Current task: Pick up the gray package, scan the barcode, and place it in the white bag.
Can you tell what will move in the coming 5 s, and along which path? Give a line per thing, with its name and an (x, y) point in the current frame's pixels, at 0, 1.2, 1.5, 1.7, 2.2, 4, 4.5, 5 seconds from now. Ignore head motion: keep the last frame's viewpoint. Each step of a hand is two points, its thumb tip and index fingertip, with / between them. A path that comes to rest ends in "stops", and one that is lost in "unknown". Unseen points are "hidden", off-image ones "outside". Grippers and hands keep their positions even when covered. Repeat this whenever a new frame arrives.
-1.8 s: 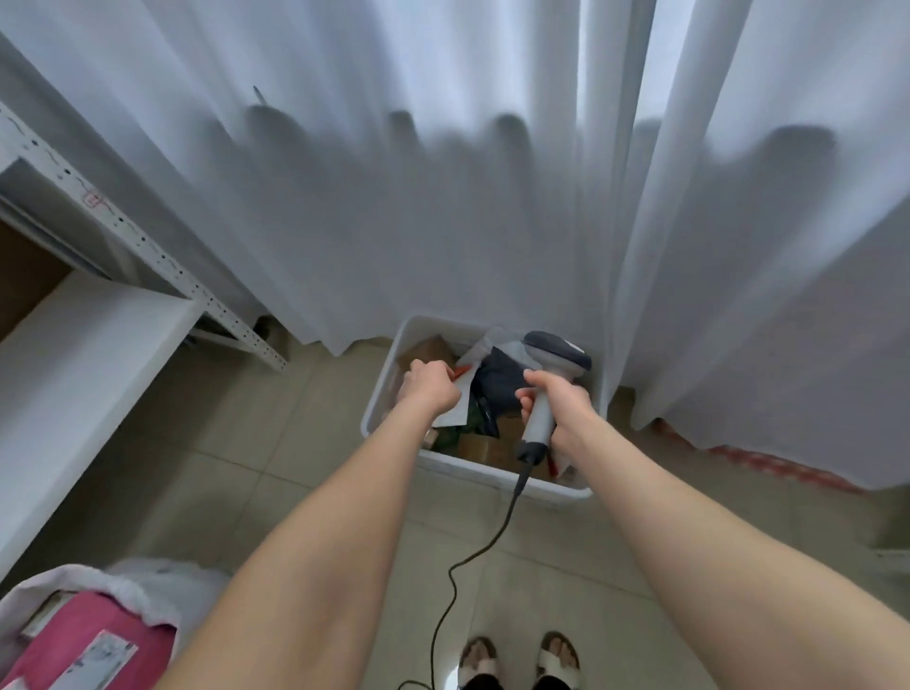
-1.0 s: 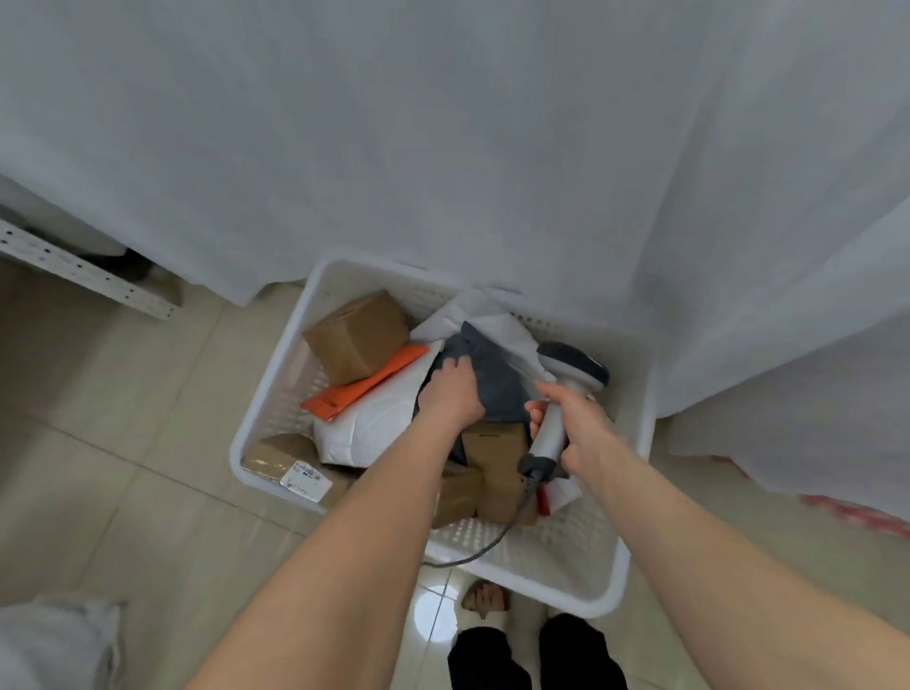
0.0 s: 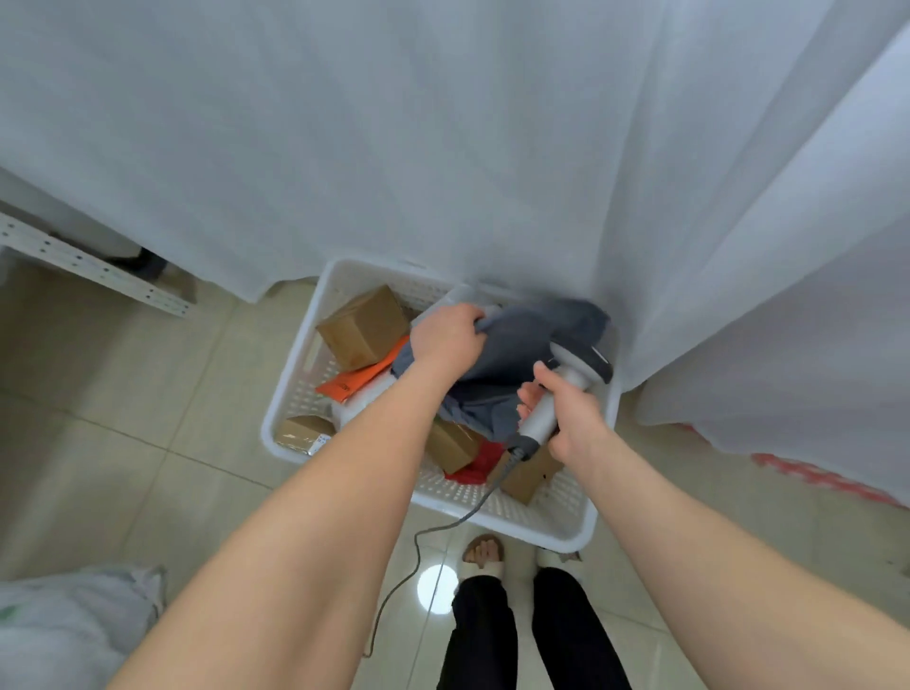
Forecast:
gray corded barcode scanner: (559, 394) outside hidden hidden hidden hidden hidden hidden
gray plastic package: (505, 356) outside hidden hidden hidden hidden hidden hidden

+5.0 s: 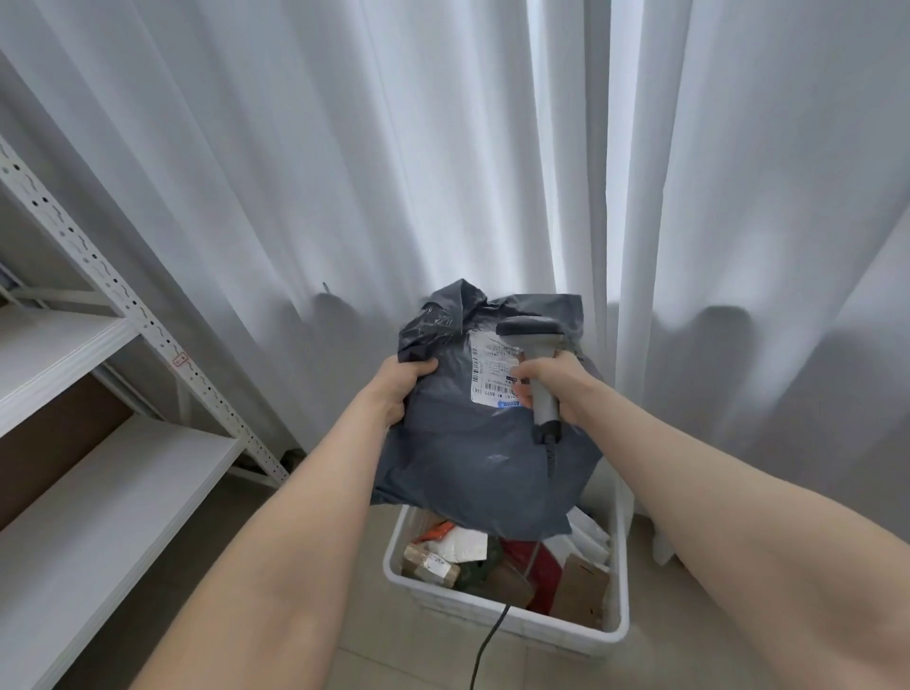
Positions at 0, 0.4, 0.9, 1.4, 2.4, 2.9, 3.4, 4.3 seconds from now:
gray corded barcode scanner: (540, 370) (534, 372) (518, 389) (512, 385) (484, 387) (511, 373) (472, 404) outside
gray plastic package: (483, 420) (461, 416) (437, 401) (429, 406) (412, 410) (416, 399) (362, 418) outside
left hand: (441, 365)/(441, 362) (428, 349)/(427, 355) (407, 354)/(411, 356) (392, 357)/(395, 358) (378, 358)/(378, 359) (369, 327)/(394, 351) (257, 355)/(328, 365) outside
right hand: (511, 378)/(519, 366) (507, 385)/(511, 367) (494, 393)/(497, 398) (490, 393)/(495, 394) (462, 391)/(468, 392) (479, 372)/(488, 369) (438, 399)/(452, 392) outside

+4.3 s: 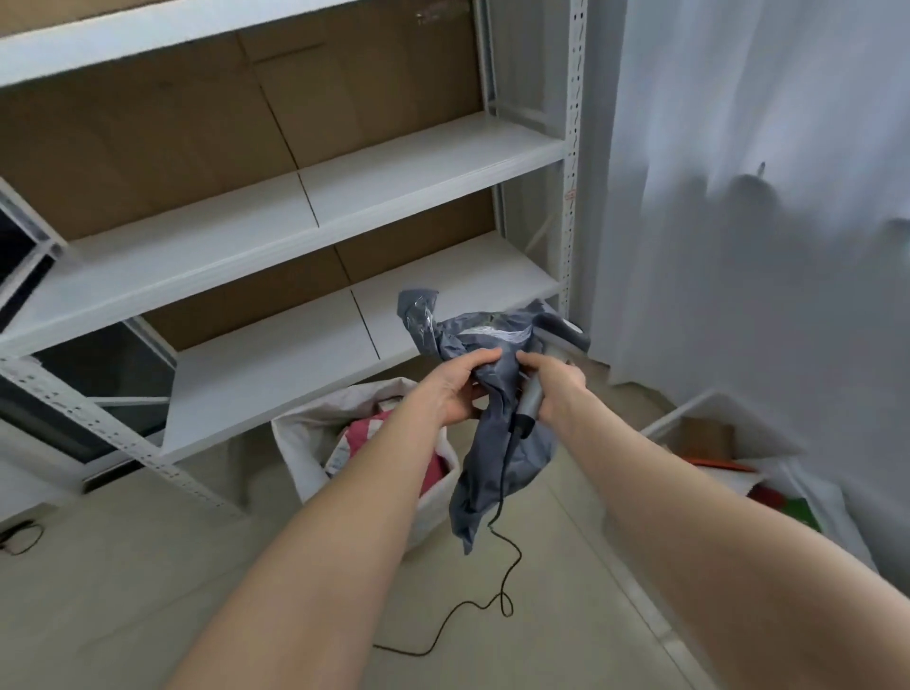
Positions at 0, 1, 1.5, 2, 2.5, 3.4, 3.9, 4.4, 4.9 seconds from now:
gray corded barcode scanner: (545, 367) (378, 406) (374, 427) (351, 432) (304, 448) (379, 501) (368, 485) (405, 477) (397, 467)
gray plastic package: (495, 396) (352, 428) (355, 442) (362, 447) stops
large white woven bag: (355, 455) (355, 455) (355, 455) (351, 446) (335, 436) (348, 452) stops
left hand: (506, 355)/(504, 362) (333, 443)/(346, 442) (319, 438)/(323, 449) (281, 445)/(284, 462) (277, 440)/(281, 441) (325, 514)/(333, 526) (340, 499)/(346, 498) (308, 508)/(306, 509) (312, 483)/(308, 485)
right hand: (507, 359)/(522, 360) (359, 404)/(371, 401) (359, 423)/(367, 423) (337, 431)/(343, 429) (289, 451)/(291, 446) (367, 501)/(369, 500) (355, 478)/(360, 485) (385, 468)/(399, 475) (389, 466)/(390, 465)

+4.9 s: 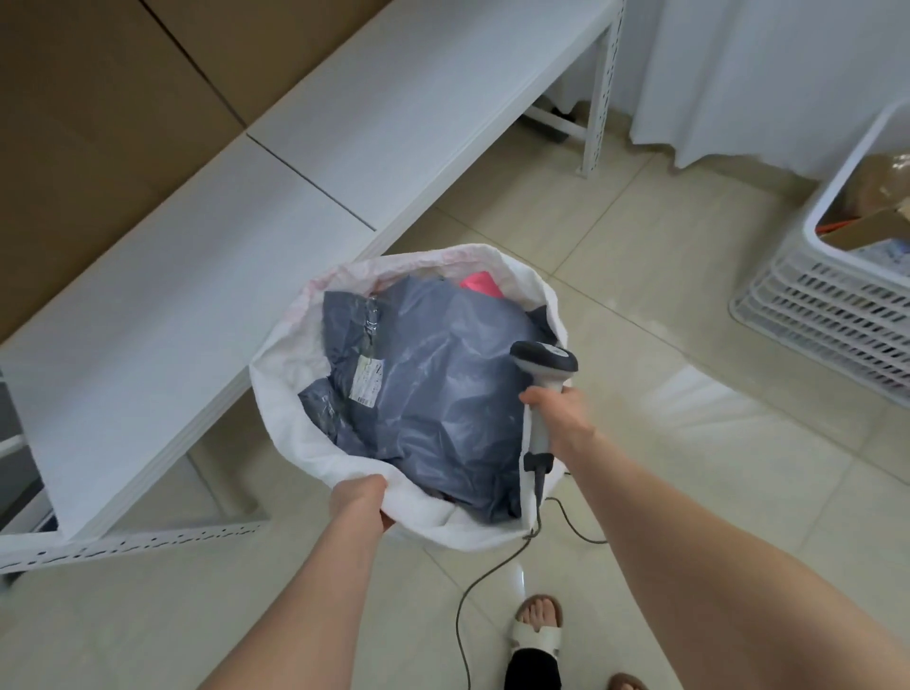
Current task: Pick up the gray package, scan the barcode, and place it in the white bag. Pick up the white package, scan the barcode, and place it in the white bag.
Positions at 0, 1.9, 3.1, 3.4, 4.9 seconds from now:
gray corded barcode scanner: (542, 397) (470, 363) (503, 371) (471, 386) outside
gray plastic package: (429, 387) (364, 414) (377, 445) (363, 442) outside
large white woven bag: (409, 398) (366, 421) (355, 439) (360, 387) (360, 387)
left hand: (388, 482)/(376, 484) (453, 416)/(455, 415) (416, 428)/(417, 416) (419, 416)/(414, 403) outside
right hand: (521, 401)/(529, 400) (444, 371)/(434, 358) (482, 377)/(490, 383) (445, 391)/(456, 388) outside

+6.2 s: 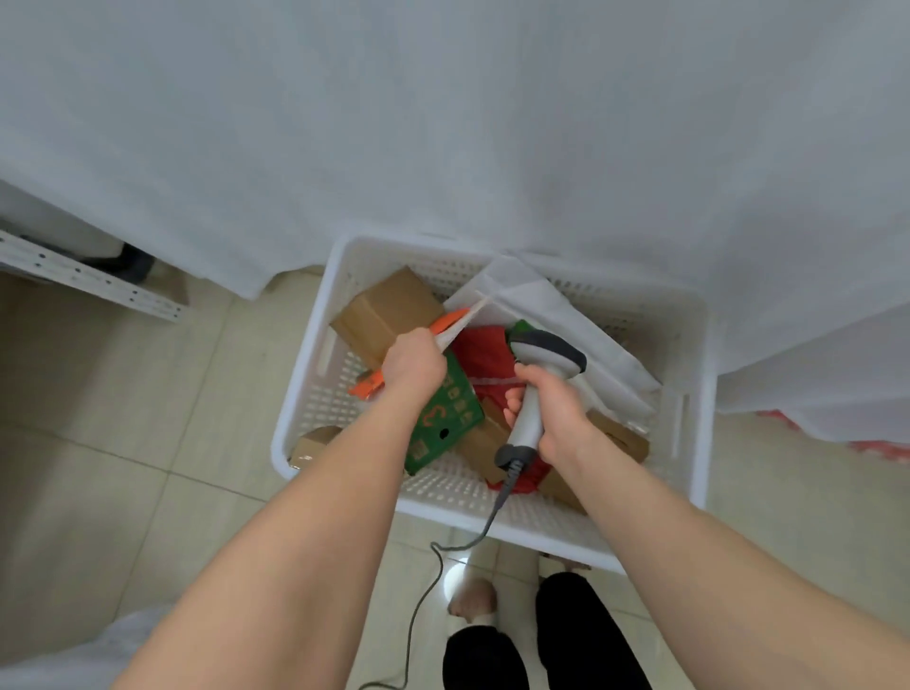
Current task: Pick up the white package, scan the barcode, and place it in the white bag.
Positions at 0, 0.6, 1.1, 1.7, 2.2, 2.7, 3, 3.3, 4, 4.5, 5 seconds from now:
gray corded barcode scanner: (537, 390) (651, 333) outside hidden hidden hidden hidden hidden hidden hidden outside
white padded package: (455, 329) (421, 263) (479, 157) hidden hidden hidden hidden hidden hidden outside outside
left hand: (423, 348)/(425, 348) (302, 259)/(357, 218) outside unknown
right hand: (512, 370)/(513, 382) (591, 277)/(595, 294) outside unknown

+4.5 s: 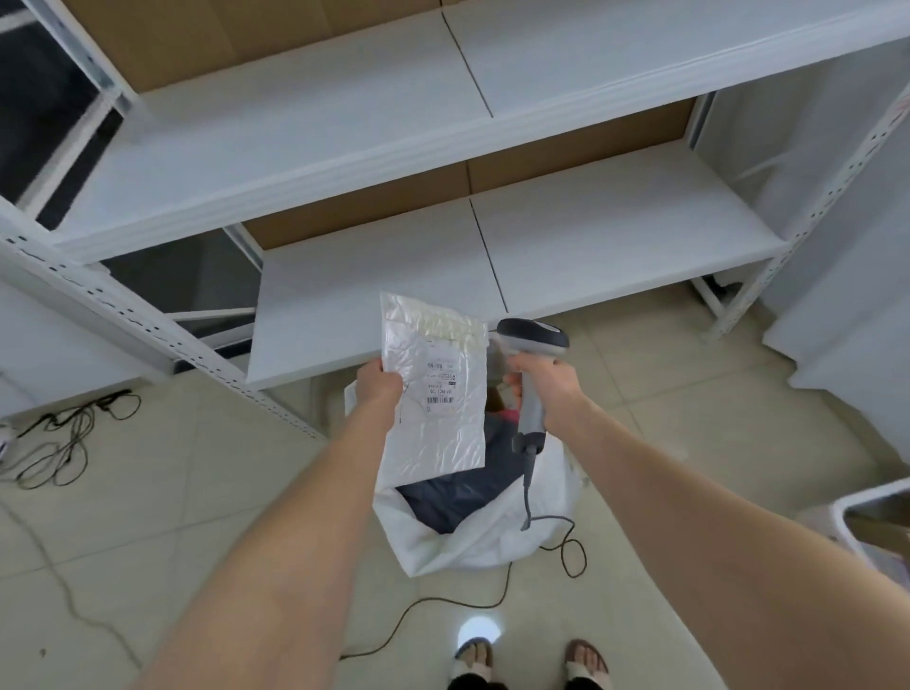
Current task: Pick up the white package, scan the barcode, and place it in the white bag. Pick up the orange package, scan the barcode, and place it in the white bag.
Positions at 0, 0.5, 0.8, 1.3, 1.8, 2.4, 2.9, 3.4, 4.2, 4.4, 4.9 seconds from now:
gray corded barcode scanner: (533, 373) (490, 412) (494, 424) (645, 449) outside outside outside outside outside outside hidden
white padded package: (434, 391) (443, 438) (456, 439) (460, 404) (460, 404) hidden hidden hidden hidden hidden hidden
left hand: (388, 388)/(405, 372) (404, 407)/(414, 397) (411, 407)/(403, 393) (574, 376)/(582, 364) outside outside outside outside outside outside outside
right hand: (506, 363)/(512, 372) (474, 401)/(476, 406) (478, 411)/(480, 416) (625, 424)/(627, 430) outside outside outside outside outside outside unknown

